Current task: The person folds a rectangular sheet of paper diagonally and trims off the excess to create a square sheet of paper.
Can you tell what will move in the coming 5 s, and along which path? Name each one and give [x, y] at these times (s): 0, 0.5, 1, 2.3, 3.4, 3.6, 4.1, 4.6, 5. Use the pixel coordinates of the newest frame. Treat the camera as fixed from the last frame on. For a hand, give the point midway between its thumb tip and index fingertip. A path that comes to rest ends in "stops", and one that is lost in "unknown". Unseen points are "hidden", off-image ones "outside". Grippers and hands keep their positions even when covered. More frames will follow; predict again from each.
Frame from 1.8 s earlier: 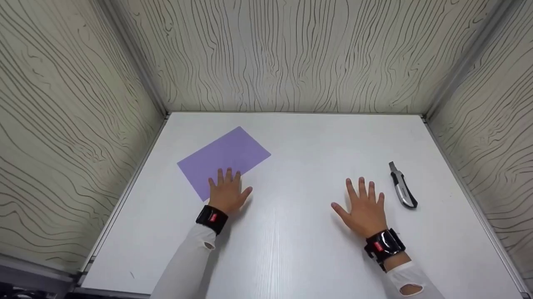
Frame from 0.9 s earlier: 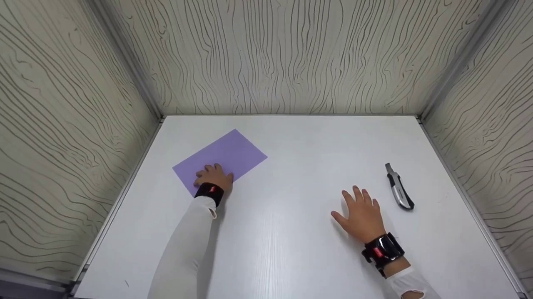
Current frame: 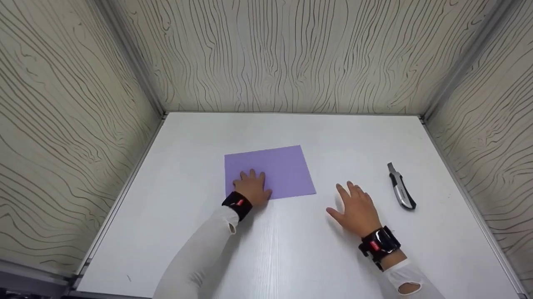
purple sheet of paper: [269, 174] [292, 192] [301, 205] [300, 201] [295, 193] [295, 190] stops
left hand: [273, 189] [291, 204] [297, 212] [289, 225] [286, 212] [286, 212] [286, 211] [287, 208] [292, 197]
right hand: [339, 204] [327, 211] [320, 229] [317, 229] [320, 216] [325, 208] [343, 200] stops

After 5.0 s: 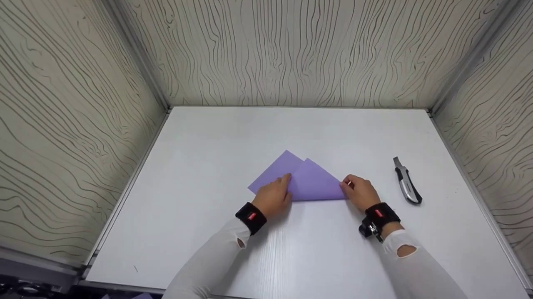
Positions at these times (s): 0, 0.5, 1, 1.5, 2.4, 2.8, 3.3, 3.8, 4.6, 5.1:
left hand: [296, 191] [304, 196] [304, 198] [304, 198] [306, 198] [306, 199] [307, 195] stops
right hand: [347, 192] [346, 191] [346, 192] [347, 193] [326, 193] [314, 206] [314, 207] [313, 205] [314, 199] [320, 210]

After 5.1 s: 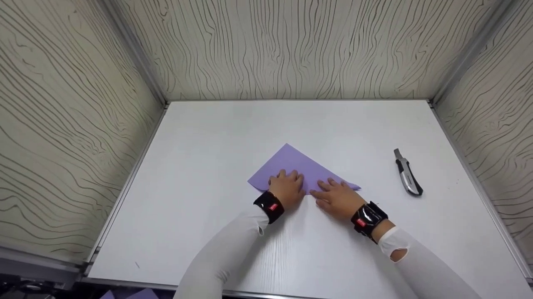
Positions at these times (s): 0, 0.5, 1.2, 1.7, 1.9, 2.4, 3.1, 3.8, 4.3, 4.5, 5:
left hand: [310, 189] [310, 189] [304, 192] [305, 206] [311, 210] [312, 210] [313, 212] [322, 211] stops
right hand: [320, 203] [331, 207] [339, 205] [340, 206] [339, 205] [338, 207] [337, 206] [337, 200] [330, 195] [330, 197] [334, 203]

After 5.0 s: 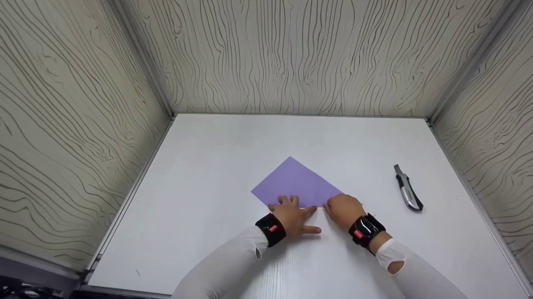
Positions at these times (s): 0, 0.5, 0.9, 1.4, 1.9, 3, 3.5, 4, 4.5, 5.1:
purple sheet of paper: [298, 187] [298, 187] [298, 187] [298, 187] [300, 185] [310, 191] [315, 200] [316, 204] stops
left hand: [326, 226] [326, 225] [326, 224] [323, 222] [321, 220] [308, 201] [304, 205] [310, 218] stops
right hand: [335, 216] [347, 222] [349, 220] [350, 217] [354, 217] [342, 239] [339, 246] [333, 213] [334, 204] [329, 204]

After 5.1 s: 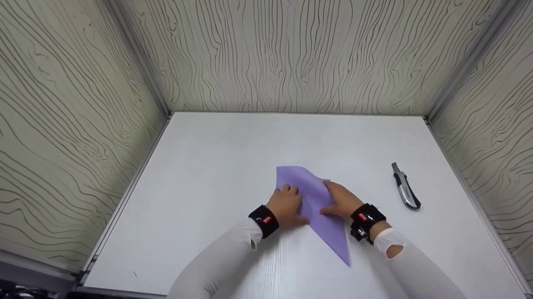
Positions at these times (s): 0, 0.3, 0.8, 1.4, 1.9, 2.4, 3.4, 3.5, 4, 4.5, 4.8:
purple sheet of paper: [314, 203] [314, 204] [319, 190] [323, 184] [321, 182] [322, 183] [330, 192] [330, 194] [328, 197] [321, 199] [320, 199]
left hand: [309, 218] [309, 216] [294, 186] [300, 189] [297, 187] [293, 187] [291, 186] [290, 185] [286, 184] [292, 183] [293, 180]
right hand: [327, 203] [325, 197] [340, 182] [349, 177] [344, 183] [345, 183] [349, 183] [350, 183] [353, 187] [342, 187] [343, 189]

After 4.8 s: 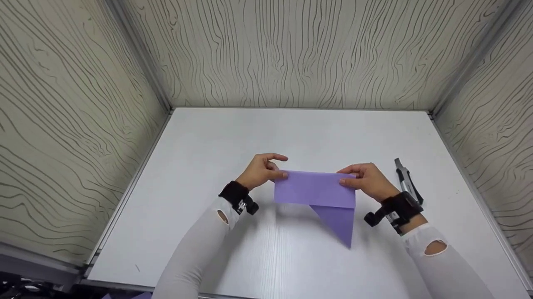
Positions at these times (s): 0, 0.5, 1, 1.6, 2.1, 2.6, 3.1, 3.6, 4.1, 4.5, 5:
left hand: [295, 175] [302, 187] [315, 185] [319, 182] [321, 182] [322, 182] [319, 186] [308, 186] [301, 184] [297, 183] [292, 180]
right hand: [345, 184] [344, 185] [341, 184] [340, 179] [329, 181] [329, 182] [330, 185] [330, 184] [333, 184] [336, 183] [339, 182]

